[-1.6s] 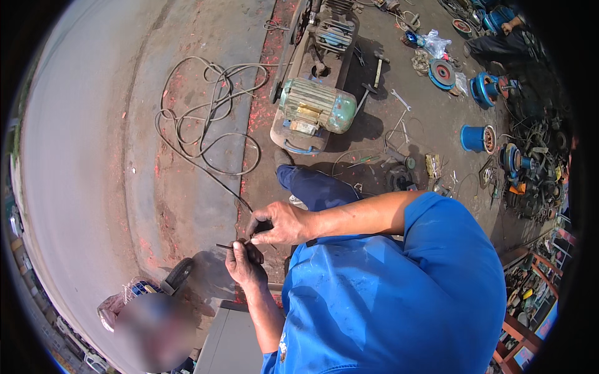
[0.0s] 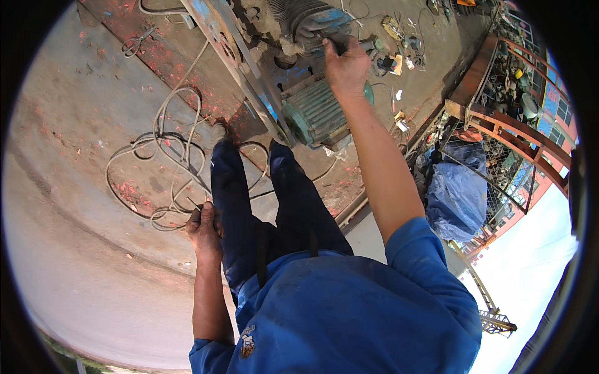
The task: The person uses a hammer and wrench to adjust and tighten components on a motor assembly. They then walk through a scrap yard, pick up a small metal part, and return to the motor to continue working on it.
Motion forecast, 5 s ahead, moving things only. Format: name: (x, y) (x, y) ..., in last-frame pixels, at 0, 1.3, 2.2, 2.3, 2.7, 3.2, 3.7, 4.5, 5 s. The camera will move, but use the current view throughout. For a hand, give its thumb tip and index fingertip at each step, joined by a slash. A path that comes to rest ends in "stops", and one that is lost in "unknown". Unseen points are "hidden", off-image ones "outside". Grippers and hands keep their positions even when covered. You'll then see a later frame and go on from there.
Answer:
thin metal tube: (195, 205) (283, 207) (352, 75) (348, 65) (333, 56) (339, 59) (332, 60) (336, 59) (335, 51)
left hand: (207, 201)/(214, 213) (288, 208)/(303, 207) (351, 68)/(356, 76) (345, 57)/(351, 67) (326, 47)/(332, 57) (331, 49)/(337, 60) (324, 50)/(332, 60) (329, 52)/(335, 60) (332, 45)/(336, 54)
right hand: (320, 44)/(335, 47) (321, 72)/(333, 67) (362, 94)/(363, 91) (356, 84)/(359, 81) (341, 69)/(344, 65) (347, 70)/(351, 66) (337, 69)/(342, 64) (344, 74)/(349, 70) (344, 56)/(335, 59)

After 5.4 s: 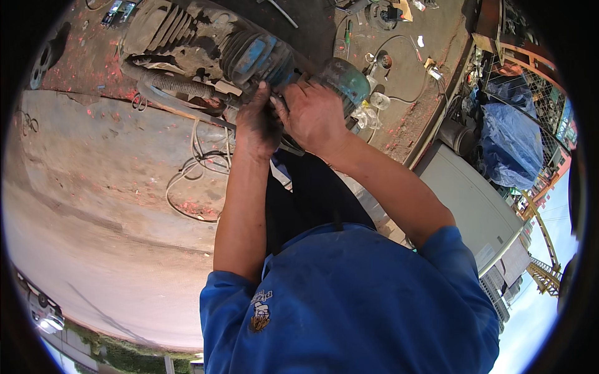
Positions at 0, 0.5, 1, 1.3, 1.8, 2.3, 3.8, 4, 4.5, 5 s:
thin metal tube: (273, 94) (274, 93) (278, 93) (274, 96) (268, 101) (262, 106) (273, 99) (272, 100) (271, 103) hidden
left hand: (261, 86)/(273, 83) (267, 85)/(275, 94) (261, 80)/(267, 88) (260, 81)/(274, 81) (256, 83)/(260, 90) (251, 82)/(260, 84) (255, 79)/(260, 87) (254, 78)/(260, 84) (251, 77)/(259, 83) (252, 98)/(247, 86)
right hand: (281, 99)/(287, 97) (283, 95)/(278, 108) (289, 85)/(286, 102) (272, 108)/(286, 101) (281, 111)/(290, 93) (273, 109)/(277, 97) (278, 101)/(276, 109) (273, 114)/(279, 98) (279, 108)/(284, 103) (277, 101)/(282, 96)

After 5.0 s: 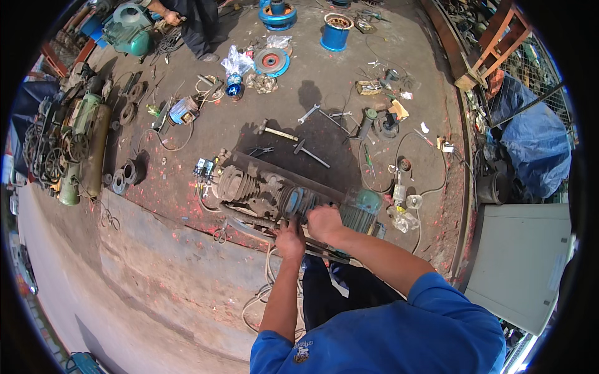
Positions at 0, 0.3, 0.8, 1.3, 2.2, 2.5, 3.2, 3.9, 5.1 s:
thin metal tube: hidden hidden hidden hidden (334, 159) (359, 157) (361, 254) (364, 262) (376, 267)
left hand: (299, 225)/(295, 219) (298, 224)/(298, 217) (297, 224)/(295, 219) (297, 222)/(296, 220) (300, 219)/(297, 218) (297, 219)/(294, 218) (294, 221)/(293, 217) (300, 223)/(297, 220) (375, 269)/(384, 265)
right hand: (311, 224)/(315, 221) (310, 221)/(313, 222) (304, 225)/(309, 223) (309, 226)/(312, 227) (342, 162)/(344, 165) (364, 165)/(365, 172) (362, 254)/(361, 257) (368, 266)/(367, 270) (383, 259)/(379, 260)

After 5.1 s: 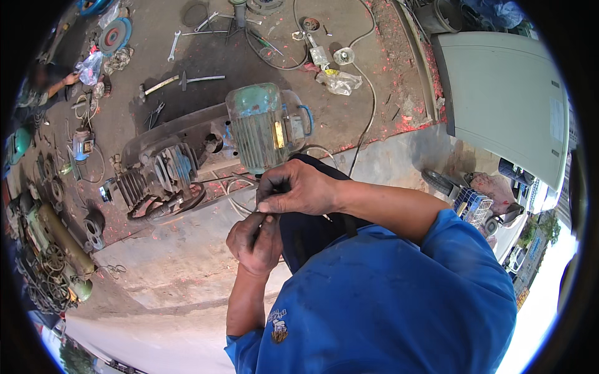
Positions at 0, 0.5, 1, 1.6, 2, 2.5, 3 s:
thin metal tube: (261, 221) (275, 210) (319, 129) (309, 108) (255, 194) (252, 254) (260, 254)
dark hex key: hidden hidden hidden (322, 83) (282, 134) (183, 170) (181, 174)
left hand: (271, 214)/(268, 217) (283, 213)/(274, 200) (327, 130)/(319, 128) (318, 116)/(305, 107) (258, 200)/(255, 197) (253, 261)/(251, 257) (260, 261)/(259, 258)
right hand: (261, 210)/(264, 206) (280, 211)/(277, 201) (322, 118)/(321, 119) (331, 84)/(322, 85) (290, 140)/(271, 131) (183, 179)/(183, 167) (182, 181)/(185, 170)

